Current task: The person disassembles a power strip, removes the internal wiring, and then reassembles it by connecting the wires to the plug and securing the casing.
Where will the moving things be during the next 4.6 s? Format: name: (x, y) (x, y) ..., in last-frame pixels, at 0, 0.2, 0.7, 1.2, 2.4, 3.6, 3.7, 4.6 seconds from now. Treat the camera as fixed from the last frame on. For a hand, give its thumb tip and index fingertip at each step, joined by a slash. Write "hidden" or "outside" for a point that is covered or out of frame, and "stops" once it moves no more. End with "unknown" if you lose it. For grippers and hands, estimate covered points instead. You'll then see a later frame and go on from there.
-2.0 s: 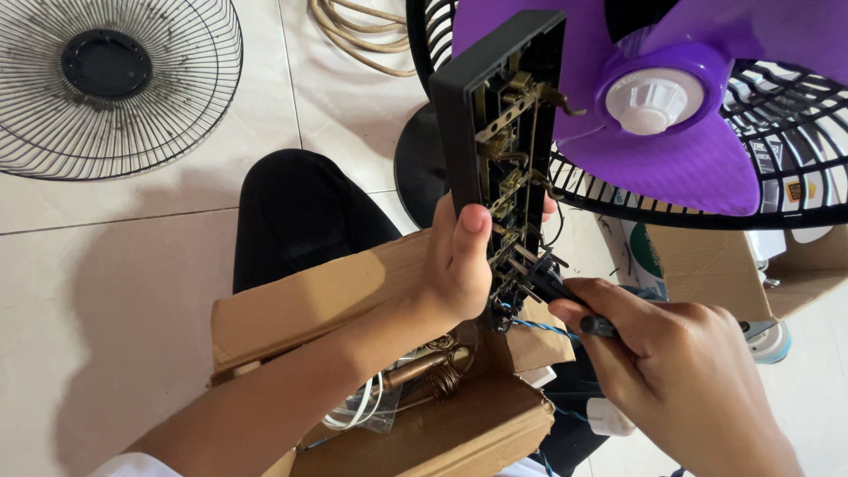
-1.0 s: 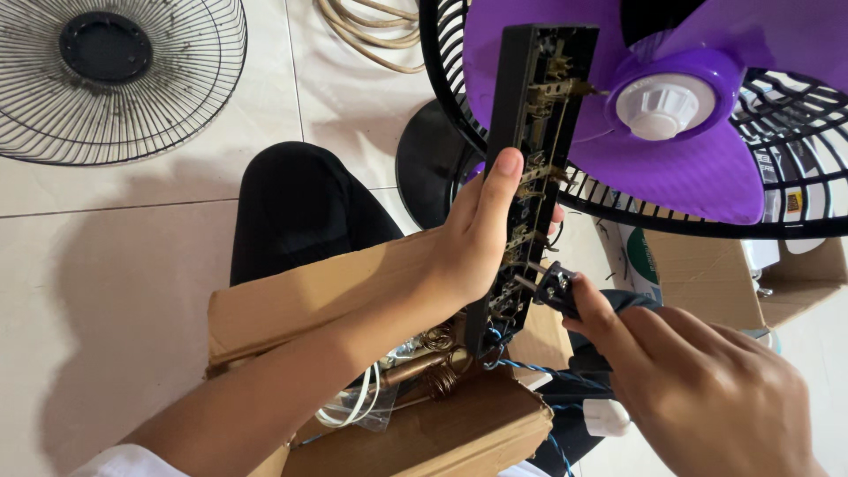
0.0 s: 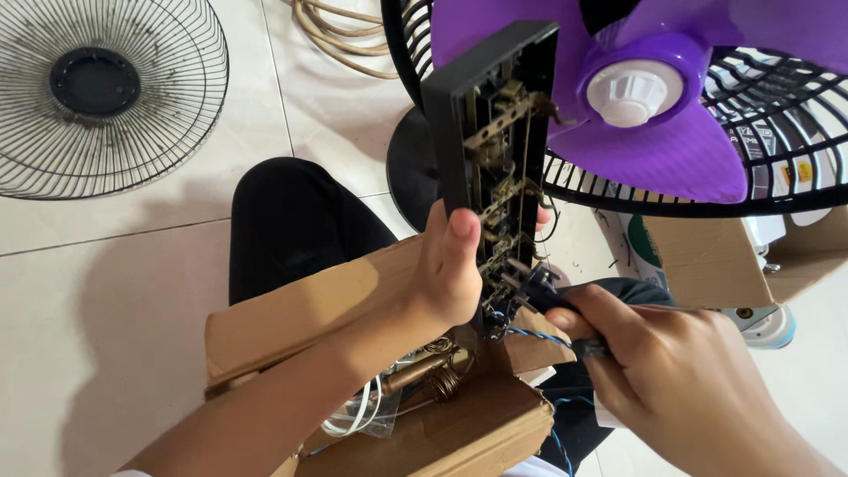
black open power strip: (498, 179) (505, 180) (496, 178) (504, 183) (572, 251) (455, 324) stops
black two-pin plug insert: (539, 288) (538, 290) (538, 283) (538, 285) (692, 327) (651, 373) (651, 380) (655, 237)
white plug housing: (607, 413) (607, 413) (607, 413) (607, 413) (607, 413) (607, 413) (607, 413) (602, 452)
black-handled screwdriver: (590, 347) (590, 350) (590, 351) (580, 353) (743, 373) (719, 434) (725, 439) (660, 457)
blue and black twisted cord: (541, 337) (539, 329) (538, 327) (534, 330) (685, 471) outside outside (685, 424)
left hand: (458, 219)/(533, 215) (465, 235)/(539, 214) (464, 227)/(535, 213) (471, 226)/(533, 214) (518, 165)/(570, 210) (481, 398)/(441, 328) (547, 422)/(499, 336) (709, 280)/(706, 272)
right hand: (591, 353)/(581, 308) (592, 360)/(579, 310) (593, 351)/(583, 304) (586, 350)/(580, 301) (723, 355)/(688, 362) (702, 423)/(660, 406) (709, 427)/(662, 411) (619, 446)/(613, 439)

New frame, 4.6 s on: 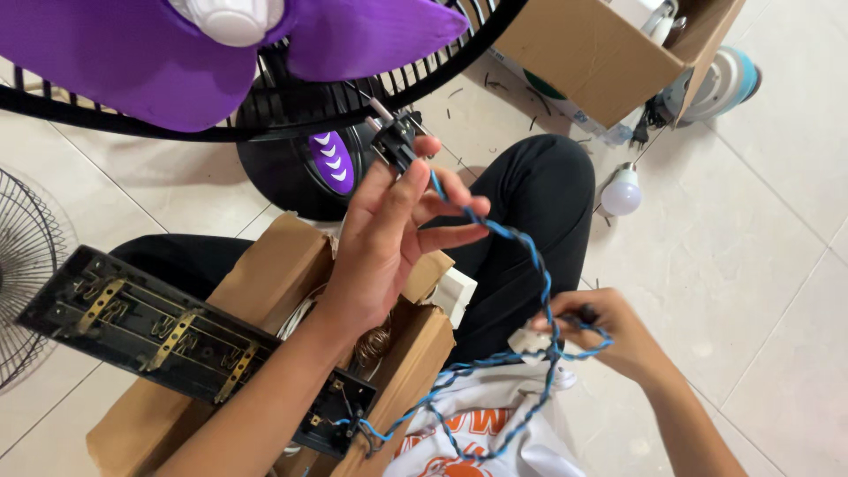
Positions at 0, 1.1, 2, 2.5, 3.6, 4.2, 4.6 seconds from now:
black two-pin plug insert: (394, 138) (430, 223) (430, 223) (430, 223) hidden hidden hidden
white plug housing: (530, 342) (563, 363) (660, 293) outside hidden (531, 302) (348, 295)
black-handled screwdriver: (584, 315) (612, 259) (735, 256) (811, 98) (563, 146) (552, 281) (540, 240)
blue and black twisted cord: (545, 291) (549, 290) (579, 192) (623, 109) (463, 161) (255, 83) (489, 210)
left hand: (410, 169)/(439, 148) (507, 322)/(500, 348) (478, 253)/(496, 284) (441, 209)/(543, 276) (404, 192)/(400, 268) (207, 173)/(257, 243) (447, 300)/(420, 350)
right hand: (542, 328)/(538, 322) (580, 269)/(572, 270) (708, 238)/(699, 245) (763, 135)/(740, 130) (498, 193)/(528, 211) (533, 283)/(530, 297) (532, 209)/(523, 235)

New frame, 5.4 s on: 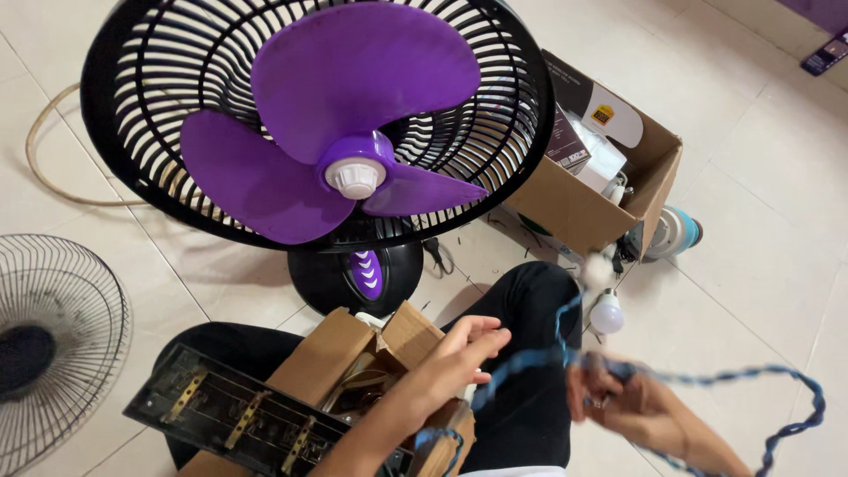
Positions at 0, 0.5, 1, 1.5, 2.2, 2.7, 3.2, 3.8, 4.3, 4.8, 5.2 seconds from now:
black two-pin plug insert: hidden (456, 279) (471, 294) (447, 281) (421, 285) (427, 282) (425, 285) (423, 288) (423, 284) (418, 289) (415, 296)
white plug housing: (598, 272) (462, 298) (473, 311) (452, 300) (437, 309) (441, 306) (438, 310) (437, 313) (438, 314) (433, 312) (431, 315)
black-handled screwdriver: (612, 372) (661, 338) (701, 310) (510, 402) (501, 364) (493, 364) (496, 367) (494, 371) (496, 370) (493, 376) (486, 383)
blue and black twisted cord: (689, 380) (604, 345) (539, 367) (462, 421) (475, 423) (472, 427) (473, 431) (470, 432) stops
left hand: (505, 330)/(504, 329) (461, 294)/(478, 306) (481, 323)/(476, 294) (460, 308)/(464, 296) (449, 324)/(434, 301) (448, 322)/(442, 286) (457, 331)/(430, 295) (460, 334)/(434, 282) (465, 338)/(434, 273) (460, 334)/(434, 270) (459, 330)/(430, 299)
right hand: (588, 410)/(614, 391) outside (701, 285)/(691, 308) (486, 396)/(481, 378) (465, 357)/(460, 377) (459, 356)/(456, 373) (462, 360)/(454, 376) (458, 365)/(451, 379) (464, 363)/(455, 377) (456, 366)/(450, 379) (446, 372)/(446, 388)

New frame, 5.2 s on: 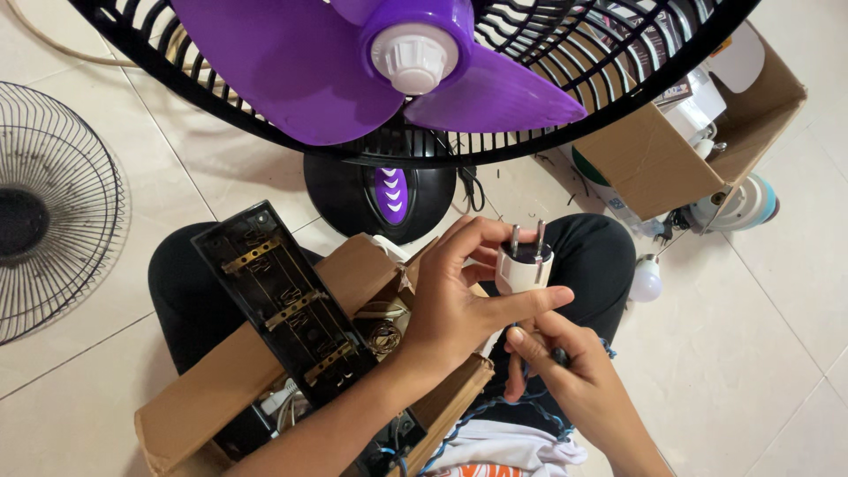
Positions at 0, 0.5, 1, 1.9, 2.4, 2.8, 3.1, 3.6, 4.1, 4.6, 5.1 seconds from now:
black two-pin plug insert: (526, 249) (529, 256) (559, 244) (562, 265) (629, 296) (627, 296) (634, 290) (558, 302) (562, 360) stops
white plug housing: (523, 272) (526, 280) (558, 271) (557, 299) (608, 331) (611, 342) (616, 335) (541, 311) (539, 360) (543, 360) (544, 365)
black-handled screwdriver: (559, 356) (576, 340) (691, 313) (609, 350) (658, 361) (677, 371) (682, 365) (808, 360) (607, 379) (589, 369) (580, 368)
blue and black twisted cord: (537, 411) (528, 396) (579, 402) (556, 402) (577, 409) (582, 421) (587, 419) (610, 421) (568, 417) (523, 424) (529, 428)
left hand: (560, 298)/(524, 251) (557, 302)/(527, 254) (590, 303)/(542, 238) (600, 318)/(573, 265) (589, 366)/(632, 293) (594, 365)/(630, 312) (590, 353)/(628, 293) (601, 349)/(586, 314) (592, 380)/(572, 355) (593, 394)/(578, 360) (579, 390)/(569, 356)
right hand: (512, 334)/(507, 351) (548, 319)/(519, 331) (664, 262)/(628, 233) (563, 334)/(584, 267) (589, 373)/(637, 297) (601, 364)/(650, 298) (604, 360)/(651, 295) outside/(754, 344) outside/(793, 404) outside/(753, 404) (789, 366)/(734, 411)

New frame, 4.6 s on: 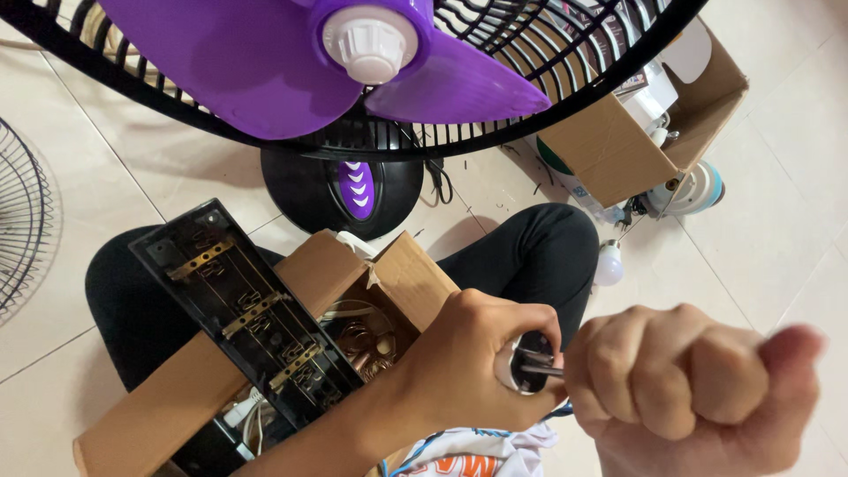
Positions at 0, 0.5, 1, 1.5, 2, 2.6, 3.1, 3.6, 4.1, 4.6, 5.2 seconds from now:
black two-pin plug insert: (531, 362) (529, 365) (511, 360) (517, 370) (521, 378) (522, 366) (521, 360) (529, 370) (525, 354) (525, 366) (537, 324)
white plug housing: (510, 364) (513, 368) (489, 361) (495, 369) (499, 377) (499, 366) (500, 358) (513, 369) (510, 354) (510, 370) (514, 335)
black-handled screwdriver: (556, 372) (547, 372) (603, 371) (556, 354) (557, 396) (636, 456) (638, 438) (548, 374) (539, 350) (538, 366) (614, 319)
blue and black twisted cord: (490, 432) (498, 434) (557, 416) (547, 431) (429, 444) (594, 404) (580, 407) (459, 437) (490, 436) (477, 432) (544, 427)
left hand: (561, 397)/(546, 362) (548, 393)/(537, 357) (545, 376)/(527, 365) (555, 383)/(563, 297) (565, 396)/(585, 299) (557, 391)/(578, 271) (560, 398)/(586, 274) (551, 391)/(602, 254) (544, 385)/(570, 246) (552, 379)/(593, 257) (542, 373)/(556, 246)
right hand: (820, 335)/(717, 403) (751, 367)/(698, 410) outside/(795, 439) (750, 321)/(701, 385) (770, 378)/(709, 421) (750, 409)/(705, 451) (731, 435)/(697, 455) (736, 404)/(704, 442) (740, 368)/(688, 413) (728, 385)/(685, 425) (683, 357)/(685, 365)

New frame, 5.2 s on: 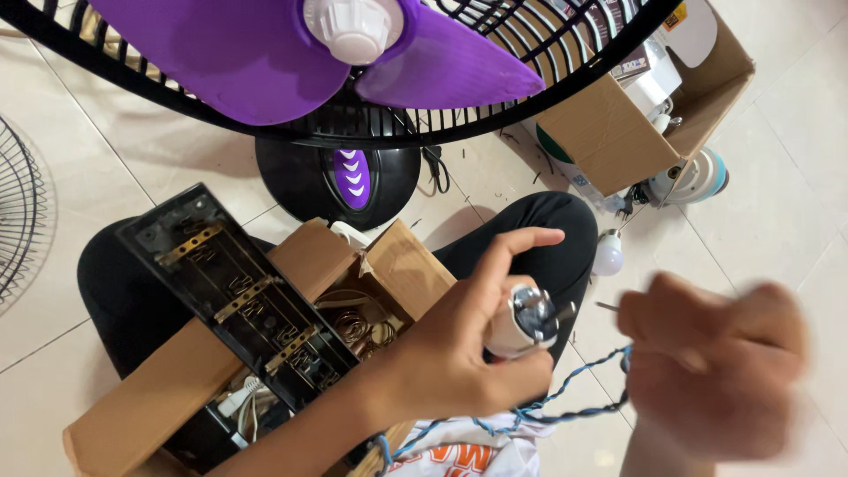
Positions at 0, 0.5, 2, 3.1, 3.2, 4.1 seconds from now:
black two-pin plug insert: (535, 314) (522, 265) hidden (415, 418) (444, 368) (457, 376)
white plug housing: (513, 326) (506, 288) (444, 414) (461, 409) (478, 390) (485, 400)
black-handled screwdriver: (613, 309) (585, 316) hidden hidden hidden hidden
blue and black twisted cord: (543, 417) (527, 421) (603, 333) (625, 335) (621, 335) (624, 344)
left hand: (541, 364)/(555, 236) (551, 305)/(548, 235) (452, 433)/(413, 395) outside/(459, 394) outside/(468, 367) (425, 431)/(456, 360)
right hand: (684, 346)/(686, 354) (552, 324)/(552, 310) (476, 403)/(481, 412) (509, 429)/(534, 436) (514, 420)/(528, 419) (527, 438)/(507, 392)

